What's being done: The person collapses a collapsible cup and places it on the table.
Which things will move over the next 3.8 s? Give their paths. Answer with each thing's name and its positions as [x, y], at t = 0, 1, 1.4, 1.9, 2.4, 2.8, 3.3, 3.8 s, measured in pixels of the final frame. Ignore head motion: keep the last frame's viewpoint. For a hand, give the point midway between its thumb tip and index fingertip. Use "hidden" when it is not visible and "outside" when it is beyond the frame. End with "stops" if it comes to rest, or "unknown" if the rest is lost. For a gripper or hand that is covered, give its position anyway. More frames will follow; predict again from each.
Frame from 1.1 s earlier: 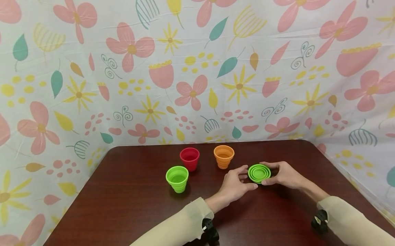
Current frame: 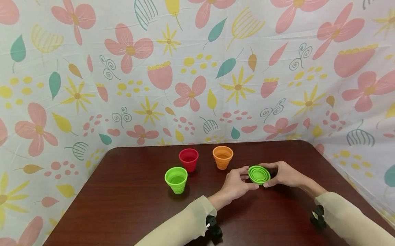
left hand: [260, 175] [262, 175] [259, 176] [247, 186] [237, 196] [233, 201] [229, 204] [218, 206]
right hand: [266, 175] [267, 175] [268, 171] [254, 184] [241, 199] [236, 202] [231, 204] [218, 198]

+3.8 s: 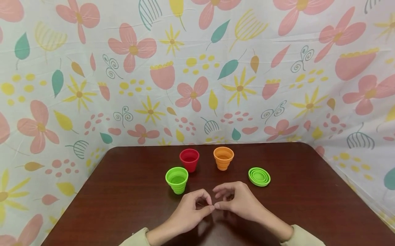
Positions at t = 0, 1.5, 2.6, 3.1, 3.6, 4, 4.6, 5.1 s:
green collapsible cup: [177, 180] [177, 179] [179, 182] [182, 183] [190, 183] [197, 184] [203, 183] [205, 183]
left hand: [219, 206] [179, 177] [181, 179] [184, 180] [192, 180] [199, 180] [204, 179] [207, 179]
right hand: [219, 199] [189, 177] [190, 179] [193, 179] [201, 180] [208, 181] [214, 180] [217, 180]

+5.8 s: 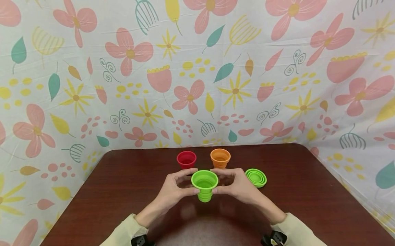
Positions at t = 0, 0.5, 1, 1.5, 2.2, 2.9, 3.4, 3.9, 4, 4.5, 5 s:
right hand: [217, 181] [219, 180] [222, 179] [223, 185] [220, 179] [221, 180] [220, 179] [221, 178] [221, 177] [221, 173] [219, 178]

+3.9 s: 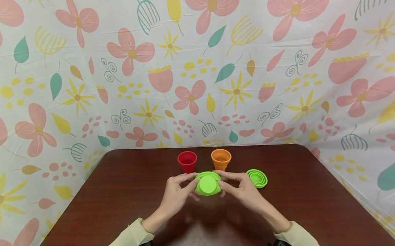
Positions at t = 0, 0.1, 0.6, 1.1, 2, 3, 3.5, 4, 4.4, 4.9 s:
right hand: [222, 178] [222, 178] [222, 174] [220, 178] [219, 181] [214, 183] [213, 182] [212, 183] [215, 181] [216, 181]

